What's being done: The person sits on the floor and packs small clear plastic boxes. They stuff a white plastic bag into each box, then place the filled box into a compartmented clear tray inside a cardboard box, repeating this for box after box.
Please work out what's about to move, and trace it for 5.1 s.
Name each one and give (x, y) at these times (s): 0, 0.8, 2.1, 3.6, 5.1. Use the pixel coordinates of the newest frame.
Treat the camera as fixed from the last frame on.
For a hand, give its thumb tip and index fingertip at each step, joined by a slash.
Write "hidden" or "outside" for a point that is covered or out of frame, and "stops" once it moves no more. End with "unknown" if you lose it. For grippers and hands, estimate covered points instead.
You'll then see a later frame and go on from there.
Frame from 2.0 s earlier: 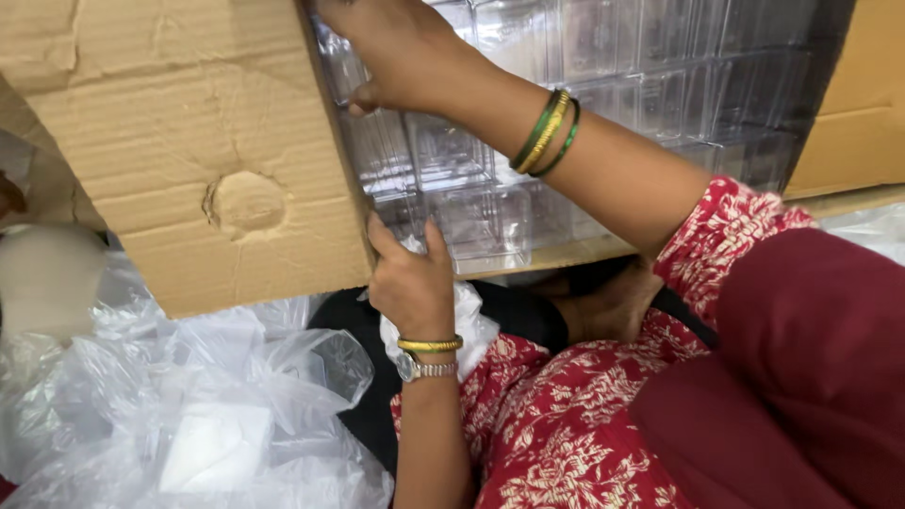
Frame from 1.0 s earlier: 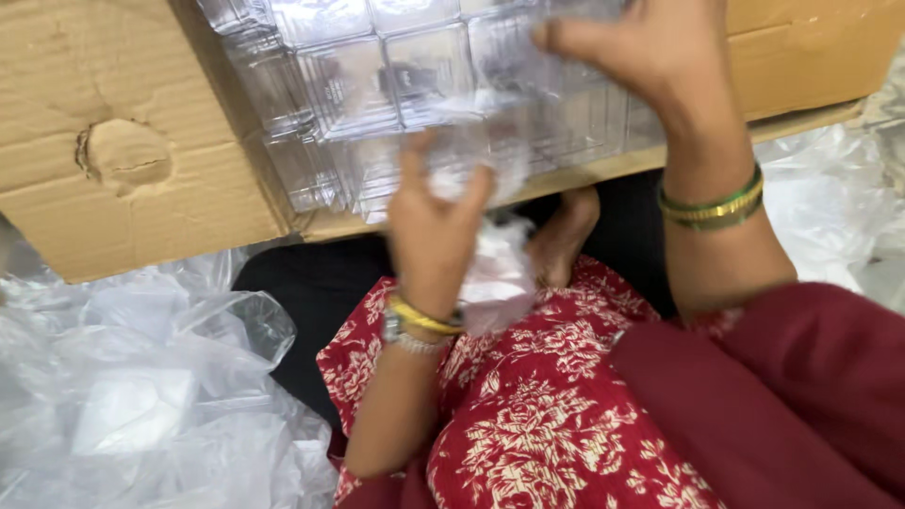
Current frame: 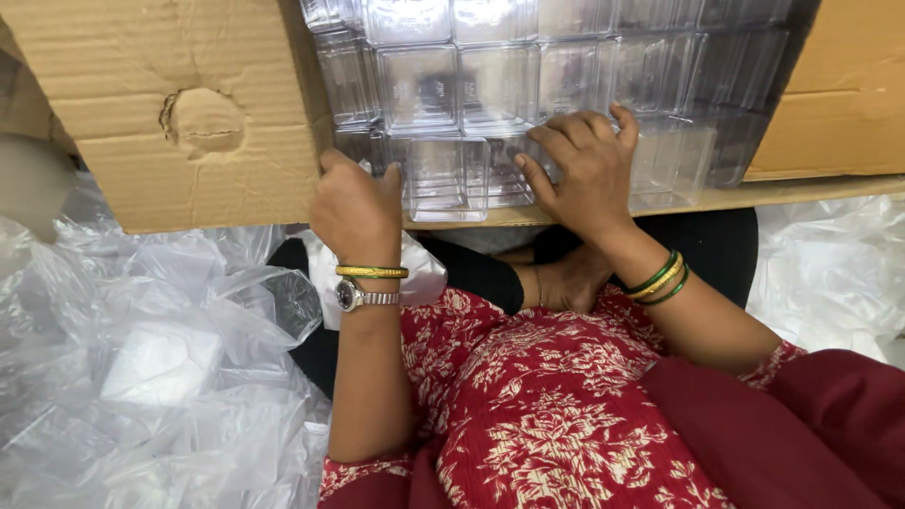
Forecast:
bunch of crumpled white plastic bags: (407, 271) (512, 322) (579, 335) (593, 334) (555, 275)
clear plastic box: (444, 178) (519, 214) (599, 256) (595, 243) (608, 106)
left hand: (395, 169)/(343, 172) (527, 243)/(464, 226) (579, 265)/(567, 212) (576, 250)/(575, 201) (536, 221)/(499, 144)
right hand: (520, 158)/(535, 135) (545, 275)/(558, 143) (632, 298)/(624, 183) (618, 293)/(620, 179) (578, 118)/(636, 62)

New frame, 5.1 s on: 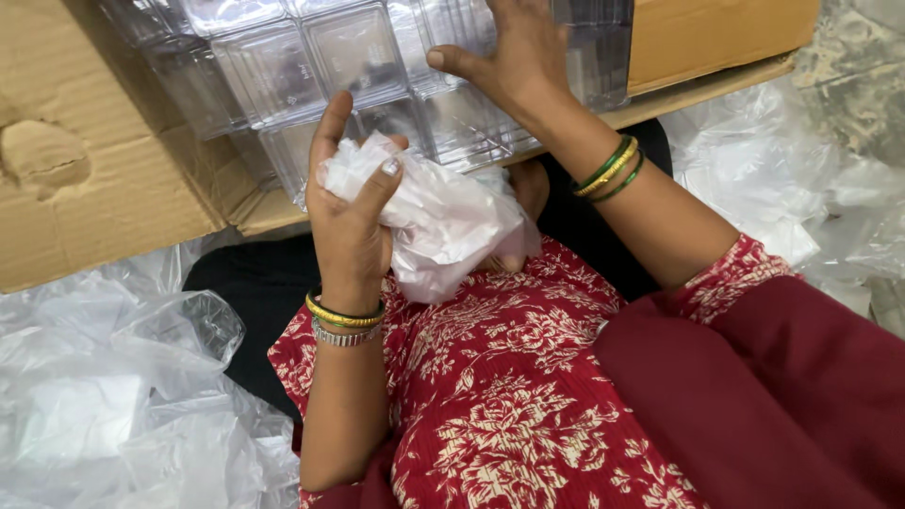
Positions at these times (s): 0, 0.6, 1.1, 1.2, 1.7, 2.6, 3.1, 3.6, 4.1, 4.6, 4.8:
bunch of crumpled white plastic bags: (438, 219) (457, 271) (448, 270) (443, 266) (463, 240) (493, 250) (501, 256) (512, 253) (517, 249) (511, 240) (512, 240)
translucent plastic bag: hidden hidden (488, 186) (480, 187) (500, 116) (529, 79) (676, 175) (758, 191) (768, 131) hidden hidden
left hand: (396, 166)/(345, 96) (431, 180)/(403, 145) (450, 176)/(444, 179) (434, 155)/(437, 170) (432, 115)/(438, 117) (468, 63)/(482, 68) (514, 140)/(498, 126) (497, 160)/(497, 147) (496, 153)/(499, 158) (493, 160)/(468, 142) (491, 164)/(475, 148)
right hand: (434, 55)/outside (471, 169)/(465, 154) (518, 145)/(510, 154) (517, 148)/(510, 171) (579, 58)/(583, 54) (580, 49)/(540, 31) (737, 157)/(719, 160) (679, 224)/(775, 196) (733, 132)/(840, 105) (668, 227)/(728, 191) (697, 170)/(774, 134)

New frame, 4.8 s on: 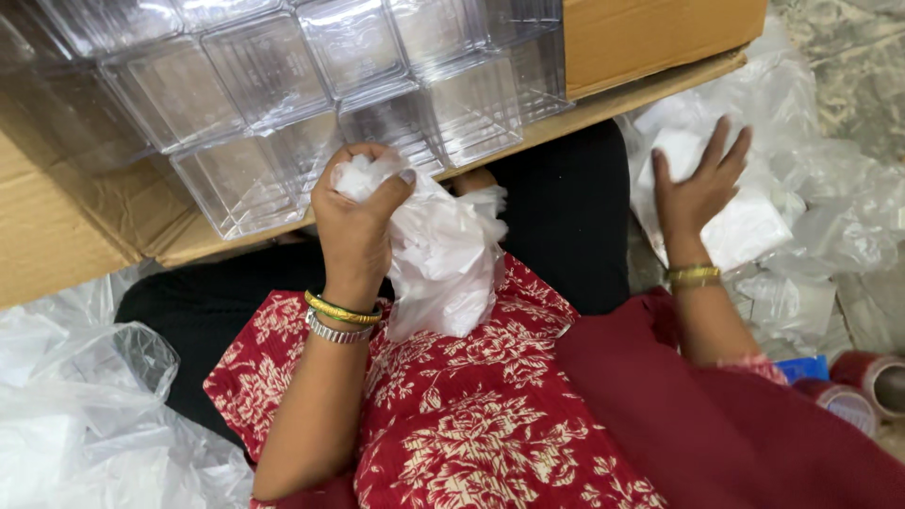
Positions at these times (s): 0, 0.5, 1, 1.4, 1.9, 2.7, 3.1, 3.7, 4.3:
bunch of crumpled white plastic bags: (438, 252) (435, 258) (435, 270) (426, 281) (462, 313) (484, 244) (488, 258) (463, 231) (449, 233)
translucent plastic bag: hidden hidden hidden (456, 213) (499, 208) (504, 170) (539, 216) (718, 125) hidden
left hand: (409, 174)/(391, 157) (405, 167)/(391, 160) (426, 184)/(410, 160) (428, 205)/(407, 200) (425, 179)/(438, 194) (469, 112)/(458, 85) (478, 136)/(497, 137) (458, 184)/(428, 113) (430, 181)/(410, 165)
right hand: (653, 158)/(726, 120) (733, 56)/(781, 36) (451, 190)/(450, 174) (473, 170)/(475, 156) (565, 133)/(543, 143) (564, 94)/(551, 62) (548, 177)/(537, 137) (775, 117)/(766, 117) (653, 101)/(668, 92)

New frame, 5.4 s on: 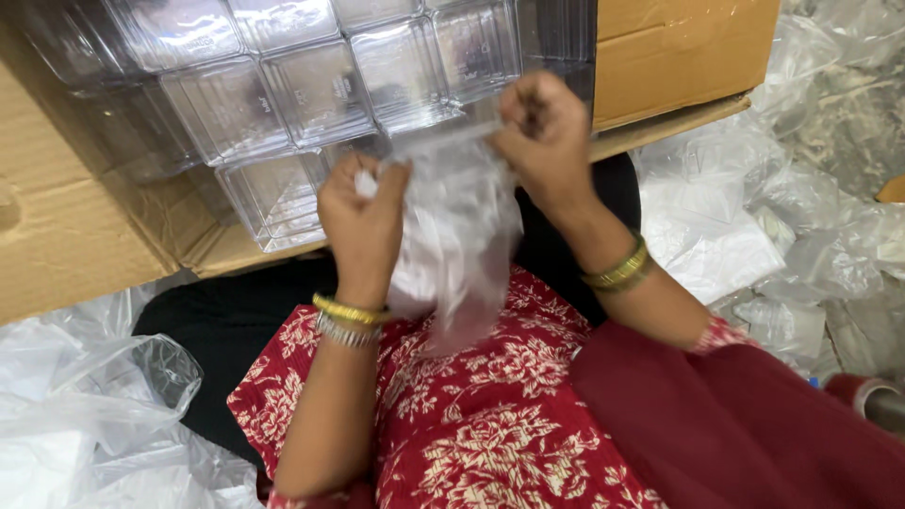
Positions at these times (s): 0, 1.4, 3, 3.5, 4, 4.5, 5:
bunch of crumpled white plastic bags: (431, 254) (477, 263) (374, 341) (306, 149) (281, 53) (347, 57) (447, 278)
translucent plastic bag: (464, 212) (716, 173) hidden hidden hidden hidden hidden
translucent plastic bag: hidden hidden (307, 206) outside outside outside (491, 151)
left hand: (401, 166)/(391, 186) (452, 214)/(430, 168) (327, 243)/(330, 240) outside outside outside (459, 157)/(469, 141)
right hand: (490, 134)/(495, 108) (773, 150)/(767, 149) (410, 152)/(420, 136) outside unknown

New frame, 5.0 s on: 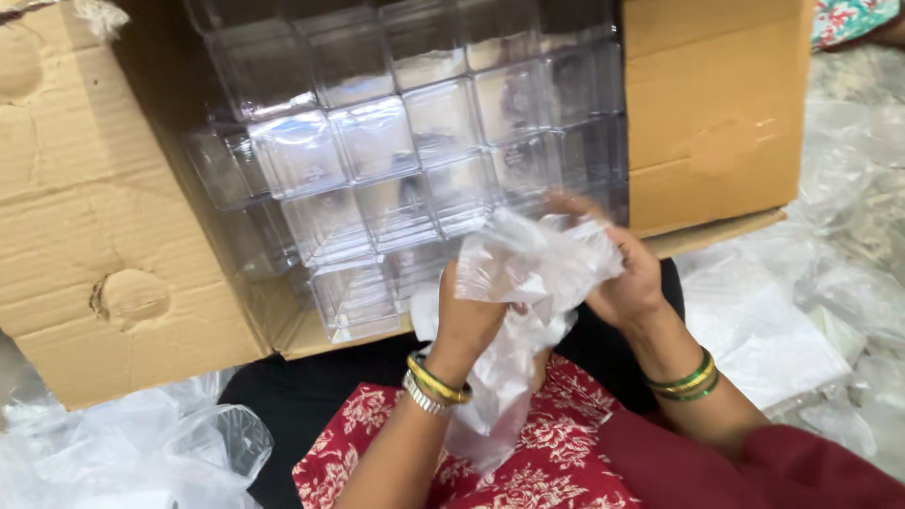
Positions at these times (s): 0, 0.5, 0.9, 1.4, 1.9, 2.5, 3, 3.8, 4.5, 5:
bunch of crumpled white plastic bags: (495, 375) (535, 418) (477, 438) (358, 502) outside outside outside (363, 499) (451, 375) (480, 338)
translucent plastic bag: (537, 262) (638, 386) (750, 301) hidden hidden hidden hidden hidden hidden hidden
left hand: (508, 266)/(517, 250) (610, 321)/(603, 331) (531, 343)/(519, 338) (340, 423)/(254, 406) (291, 451)/(219, 485) outside (334, 476)/(296, 458) (328, 418)/(304, 390) (420, 311)/(408, 303) (455, 265)/(431, 226)
right hand: (602, 230)/(566, 197) (647, 308)/(616, 306) (838, 278)/(820, 269) (786, 220)/(776, 227) (782, 236)/(839, 212) (698, 252)/(694, 245) (484, 326)/(511, 313) (400, 254)/(382, 242) (835, 378)/(814, 357) (495, 244)/(491, 234)

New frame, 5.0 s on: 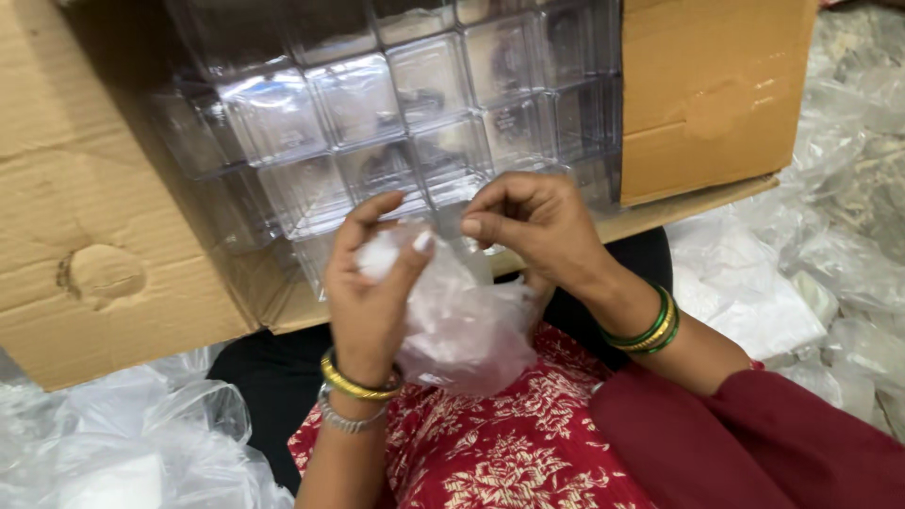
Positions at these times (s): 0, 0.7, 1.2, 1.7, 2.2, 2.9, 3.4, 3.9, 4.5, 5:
bunch of crumpled white plastic bags: (455, 314) (453, 280) (463, 270) (421, 168) (429, 153) (515, 284) (483, 278) (333, 201) (289, 160) (324, 228)
translucent plastic bag: hidden (453, 213) (466, 190) (424, 39) (408, 13) (582, 270) (748, 251) hidden hidden hidden
left hand: (430, 244)/(406, 206) (420, 212)/(405, 205) (427, 173)/(427, 187) (362, 27)/(365, 43) outside (500, 187)/(509, 177) (474, 197)/(464, 183) (254, 93)/(233, 68) outside (274, 123)/(274, 142)
right hand: (470, 222)/(466, 212) (477, 182)/(474, 164) (492, 147)/(482, 166) (468, 5)/outside outside (590, 198)/(558, 200) (816, 213)/(797, 231) (865, 120)/(863, 117) outside (462, 65)/(476, 53)

